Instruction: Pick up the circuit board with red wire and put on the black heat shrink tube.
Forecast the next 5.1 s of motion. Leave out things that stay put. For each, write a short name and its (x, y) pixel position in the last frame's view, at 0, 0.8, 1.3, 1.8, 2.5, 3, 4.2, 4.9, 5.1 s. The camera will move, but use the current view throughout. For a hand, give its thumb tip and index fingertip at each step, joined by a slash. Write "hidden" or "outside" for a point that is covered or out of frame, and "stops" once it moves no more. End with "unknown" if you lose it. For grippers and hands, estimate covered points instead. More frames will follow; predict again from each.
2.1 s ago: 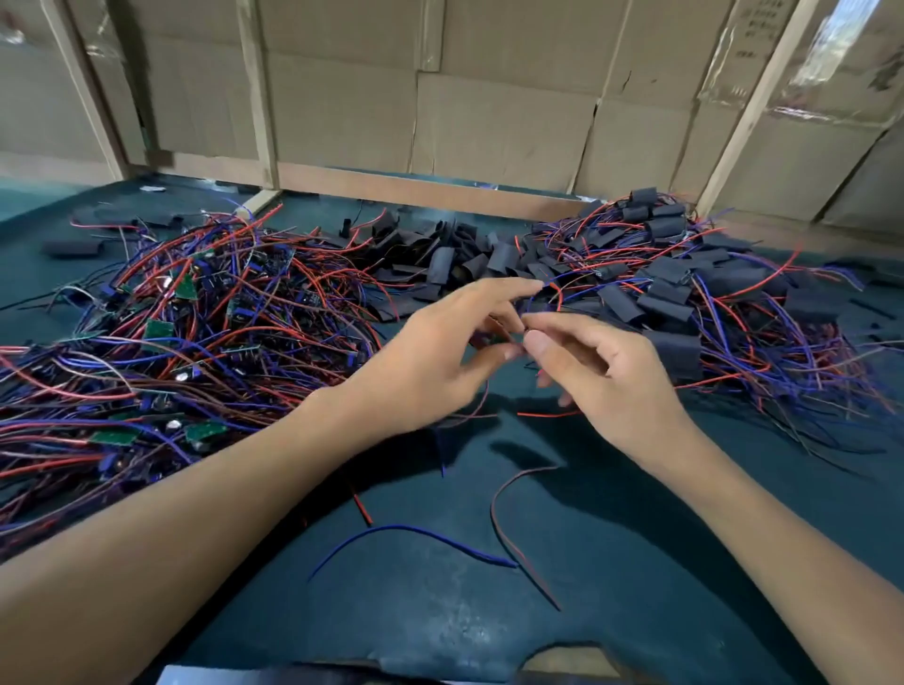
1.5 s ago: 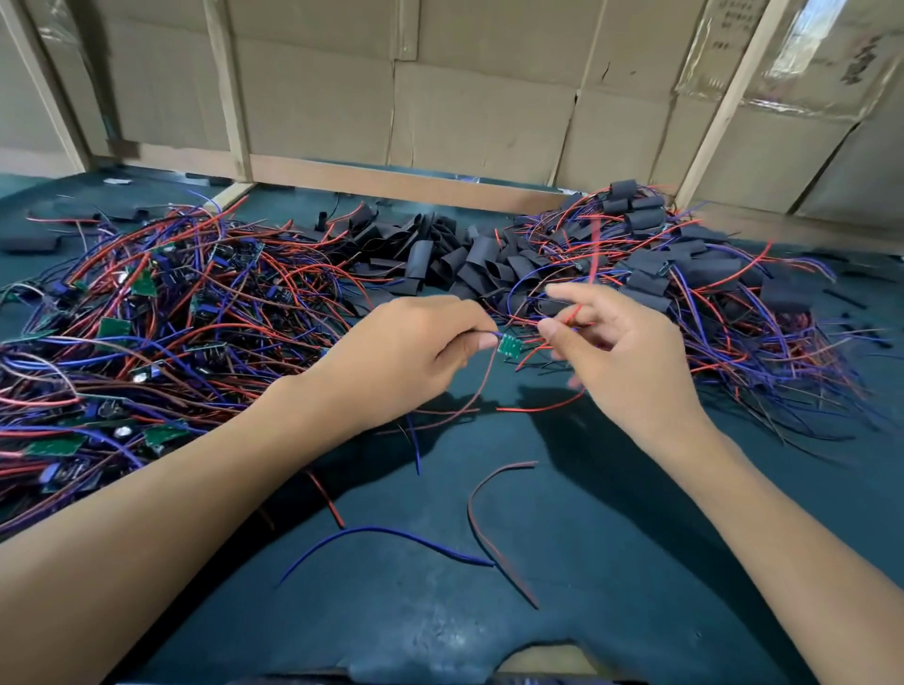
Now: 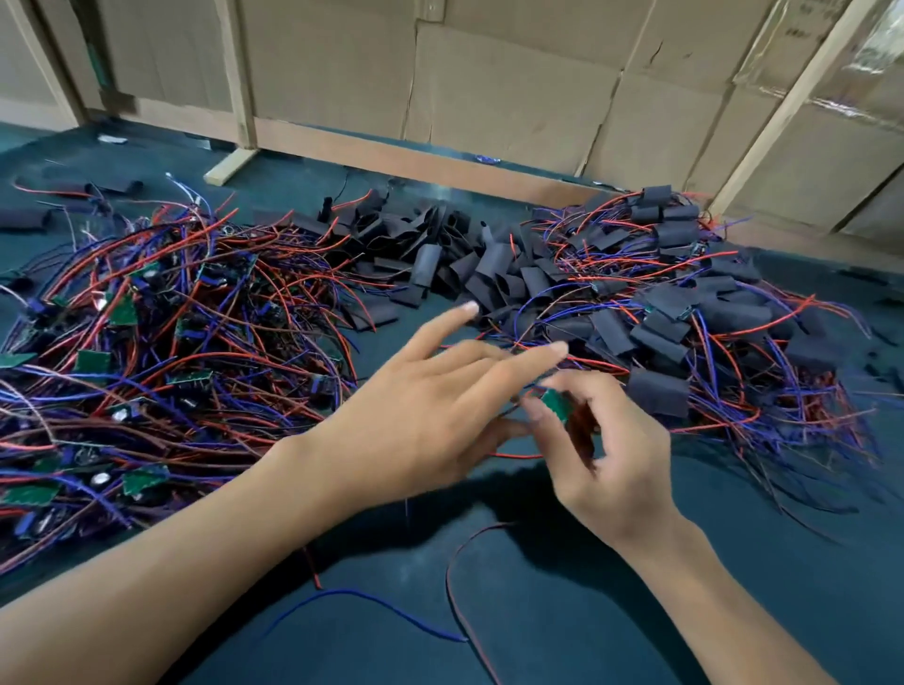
small green circuit board with red and blue wires: (555, 405) (525, 441) hidden hidden hidden (535, 397) (531, 402) (547, 357) (564, 362)
black heat shrink tube: (374, 315) (374, 315) (383, 308) (406, 303) (428, 363) (427, 354) (440, 382) (370, 322) (399, 329)
left hand: (523, 416)/(546, 343) (494, 389)/(465, 385) (377, 322)/(360, 299) (405, 320)/(369, 308) (437, 382)/(436, 356) (432, 375)/(435, 341) (443, 383)/(446, 362) (387, 312)/(388, 301) (409, 338)/(398, 300)
right hand: (542, 401)/(543, 384) (489, 425)/(483, 391) (515, 400)/(515, 404) (459, 400)/(503, 402) (465, 405)/(462, 402) (509, 381)/(494, 378) (469, 378)/(473, 406) (522, 356)/(549, 355) (534, 358)/(554, 352)

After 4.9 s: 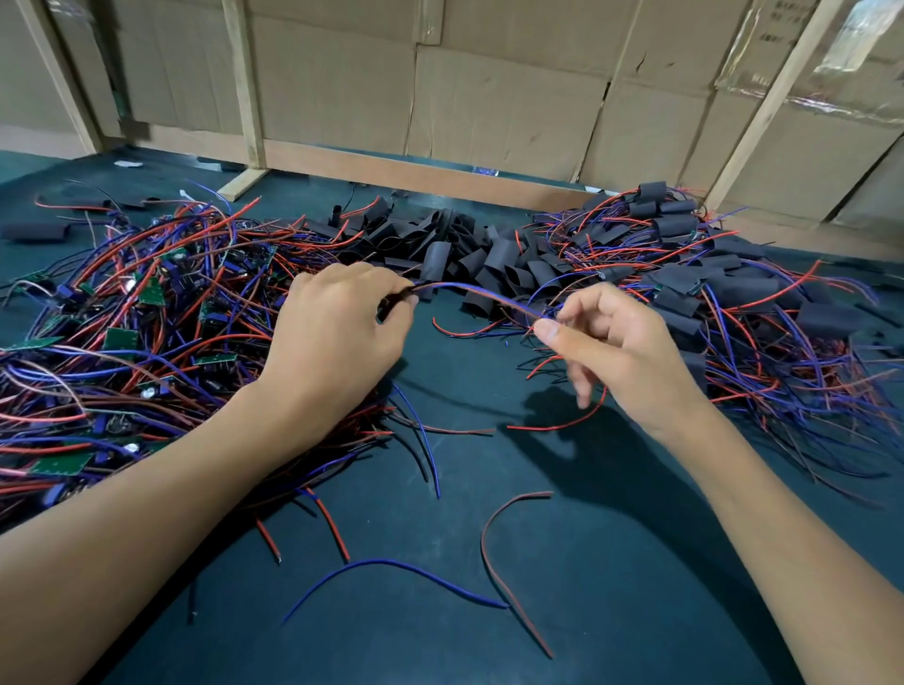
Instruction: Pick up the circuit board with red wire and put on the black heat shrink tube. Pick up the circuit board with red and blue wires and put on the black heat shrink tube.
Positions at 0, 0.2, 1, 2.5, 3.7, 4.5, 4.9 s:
small green circuit board with red and blue wires: (568, 328) (586, 327) (508, 331) hidden hidden hidden hidden
black heat shrink tube: (391, 302) (419, 311) (492, 334) hidden hidden hidden (647, 382)
small green circuit board with red wire: hidden hidden hidden hidden (481, 354) (547, 378) (553, 397)
left hand: (407, 293)/(407, 284) (428, 319)/(416, 285) (483, 346)/(489, 305) (393, 392)/(397, 396) (438, 345)/(433, 346) (465, 365)/(461, 364) (460, 374)/(466, 374)
right hand: (544, 325)/(569, 328) (557, 324)/(576, 320) (511, 342)/(521, 324) (577, 346)/(539, 368) (500, 387)/(509, 303) (505, 359)/(490, 371) (504, 378)/(502, 397)

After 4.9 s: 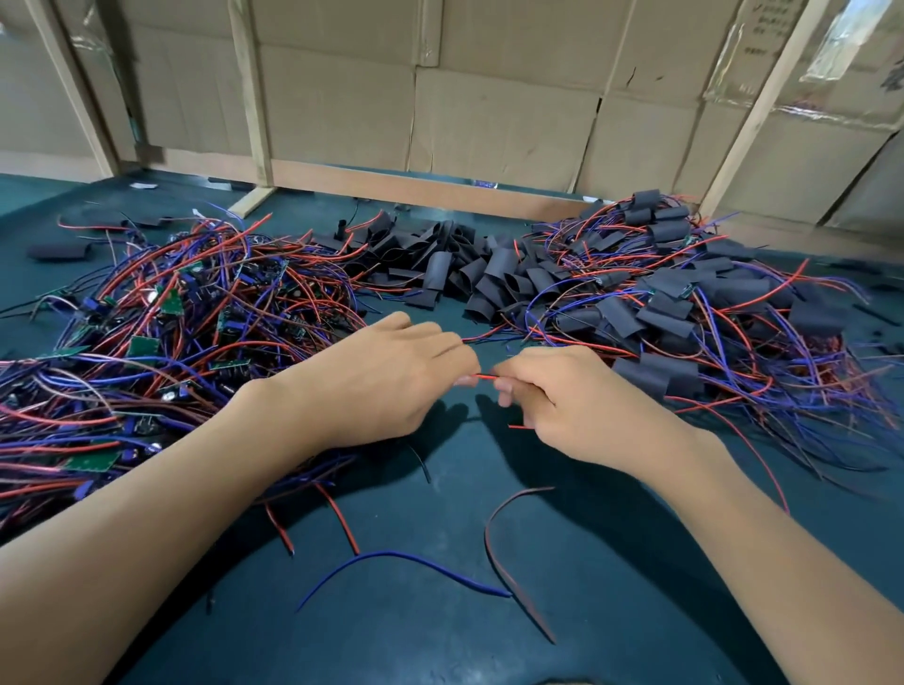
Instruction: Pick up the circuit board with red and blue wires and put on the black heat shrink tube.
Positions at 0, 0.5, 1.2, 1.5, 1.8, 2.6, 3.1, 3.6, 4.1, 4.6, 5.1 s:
small green circuit board with red wire: (551, 395) (560, 391) (594, 341) (588, 343) (575, 351) (548, 358) (525, 339) (505, 331) (496, 338) (661, 327) hidden
black heat shrink tube: (421, 298) (430, 291) (493, 312) (485, 327) (481, 330) (388, 275) (457, 328) (479, 330) (487, 339) (656, 328) hidden
left hand: (461, 374)/(467, 375) (418, 302)/(436, 284) (496, 336)/(512, 295) (493, 346)/(496, 303) (486, 346)/(492, 308) (397, 266)/(395, 259) (460, 338)/(462, 307) (470, 339)/(479, 302) (484, 352)/(494, 312) (388, 342)/(347, 329) (371, 343)/(361, 326)
right hand: (504, 378)/(503, 397) (500, 362)/(506, 378) (547, 301)/(540, 324) (545, 302)/(538, 321) (527, 324)/(528, 350) (511, 361)/(504, 318) (511, 347)/(500, 322) (514, 352)/(530, 317) (500, 348)/(499, 311) (675, 332)/(674, 331) (685, 302)/(674, 318)

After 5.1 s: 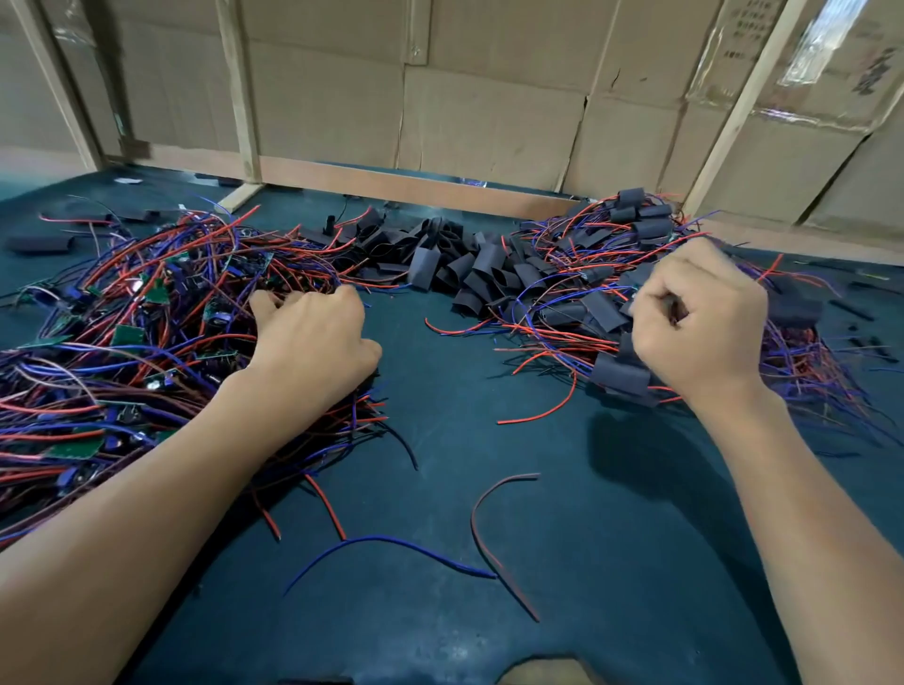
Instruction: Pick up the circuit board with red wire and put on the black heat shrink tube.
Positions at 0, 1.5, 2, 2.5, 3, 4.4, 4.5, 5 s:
small green circuit board with red and blue wires: hidden hidden (522, 377) (520, 385) (526, 401) (523, 422) (536, 395) (519, 349)
black heat shrink tube: (469, 302) (469, 302) (469, 302) (469, 302) (471, 295) (408, 308) (387, 291) (411, 310)
left hand: (359, 335)/(349, 319) (456, 352)/(474, 310) (473, 355)/(475, 337) (451, 267)/(450, 288) (471, 294)/(452, 288) (446, 303)/(388, 315) (424, 293)/(374, 295) (433, 307)/(383, 310)
right hand: (665, 293)/(655, 309) (493, 356)/(461, 328) (494, 370)/(492, 366) (481, 366)/(458, 331) (458, 369)/(474, 383) (479, 365)/(503, 378) (492, 369)/(511, 391) (504, 333)/(482, 338)

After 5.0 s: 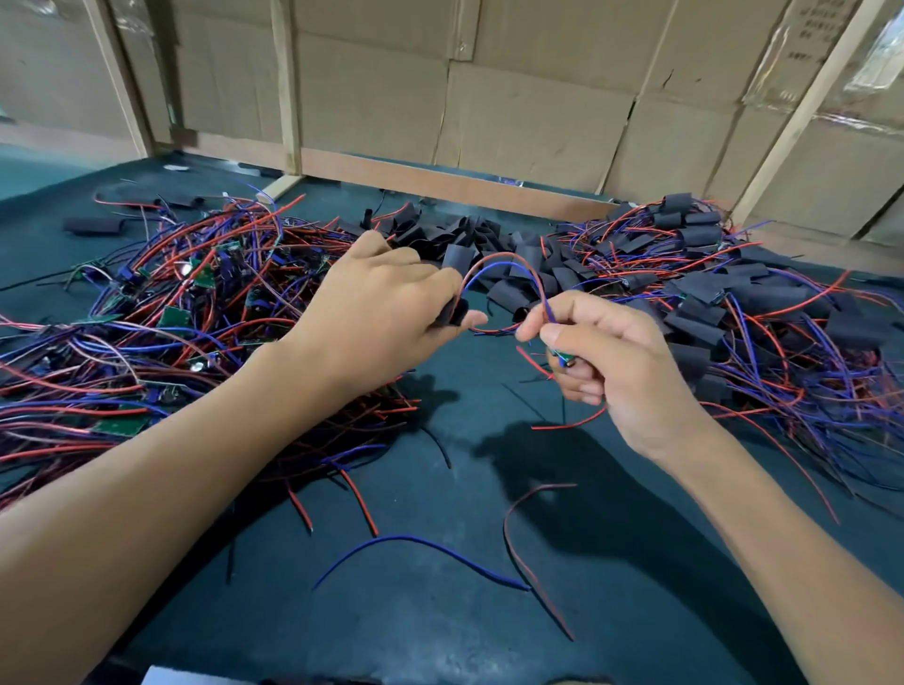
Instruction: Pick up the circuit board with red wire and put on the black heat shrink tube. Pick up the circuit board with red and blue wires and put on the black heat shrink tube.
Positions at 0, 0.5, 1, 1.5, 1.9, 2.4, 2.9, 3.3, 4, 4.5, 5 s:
small green circuit board with red and blue wires: (564, 354) (563, 356) (506, 326) (491, 342) (498, 347) (475, 366) (475, 368) (574, 284) (642, 282) hidden hidden
black heat shrink tube: (451, 308) (448, 309) (474, 330) (473, 339) (487, 352) (470, 367) (472, 367) (572, 283) (639, 282) hidden hidden
small green circuit board with red and blue wires: hidden hidden hidden hidden hidden hidden hidden hidden hidden (422, 317) (492, 350)
left hand: (473, 307)/(423, 307) (466, 294)/(427, 295) (492, 320)/(454, 322) (487, 340)/(468, 325) (484, 338)/(460, 341) (496, 358)/(468, 358) (488, 366)/(468, 359) (514, 326)/(485, 270) (399, 337)/(411, 335) (427, 333)/(461, 296) (504, 361)/(529, 309)
right hand: (548, 337)/(525, 341) (514, 341)/(490, 333) (521, 334)/(507, 319) (508, 353)/(514, 344) (501, 353)/(515, 355) (488, 375)/(493, 363) (483, 375)/(488, 360) (609, 283)/(615, 264) (685, 291)/(661, 268) (579, 319)/(561, 309) (498, 364)/(499, 342)

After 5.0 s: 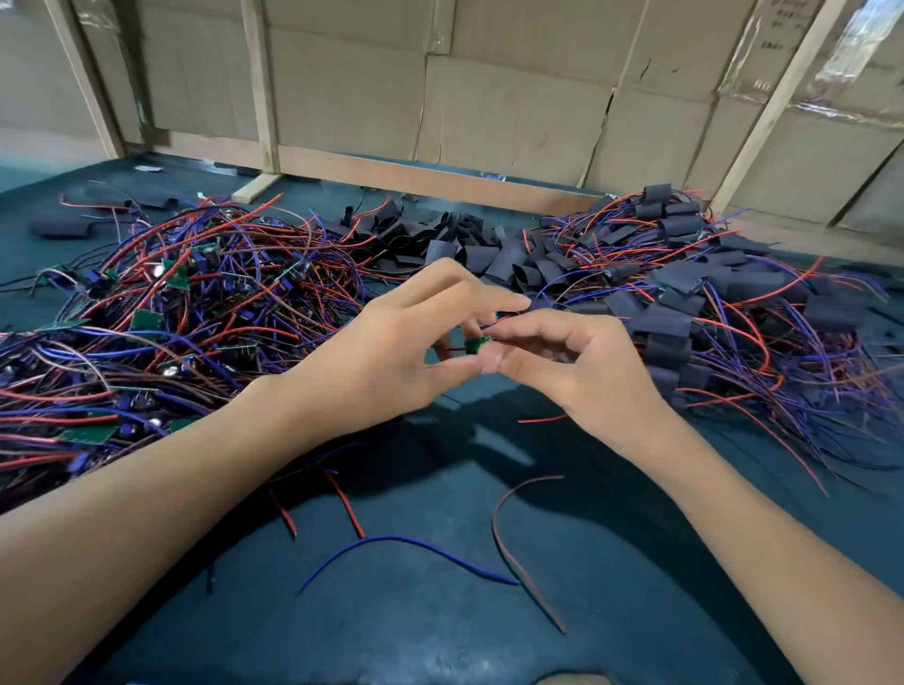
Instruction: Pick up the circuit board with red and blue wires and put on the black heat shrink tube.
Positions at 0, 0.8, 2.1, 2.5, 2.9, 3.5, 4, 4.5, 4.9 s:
small green circuit board with red and blue wires: (476, 345) (578, 405) (624, 336) (596, 353) (550, 383) (545, 305) (525, 308) stops
black heat shrink tube: (442, 253) (442, 253) (503, 316) (505, 333) (462, 294) (441, 260) (495, 310) (500, 312) (508, 311)
left hand: (489, 355)/(512, 301) (492, 345)/(467, 336) (499, 329)/(503, 313) (503, 347)/(509, 319) (468, 294)/(465, 291) (444, 277)/(435, 230) (472, 315)/(495, 274) (486, 322)/(497, 280) (497, 329)/(503, 276)
right hand: (482, 358)/(482, 336) (512, 358)/(499, 371) (558, 285)/(560, 295) (529, 321)/(536, 331) (515, 338)/(516, 353) (544, 316)/(542, 308) (542, 307)/(538, 299) (528, 317)/(541, 312) (538, 309)/(541, 300)

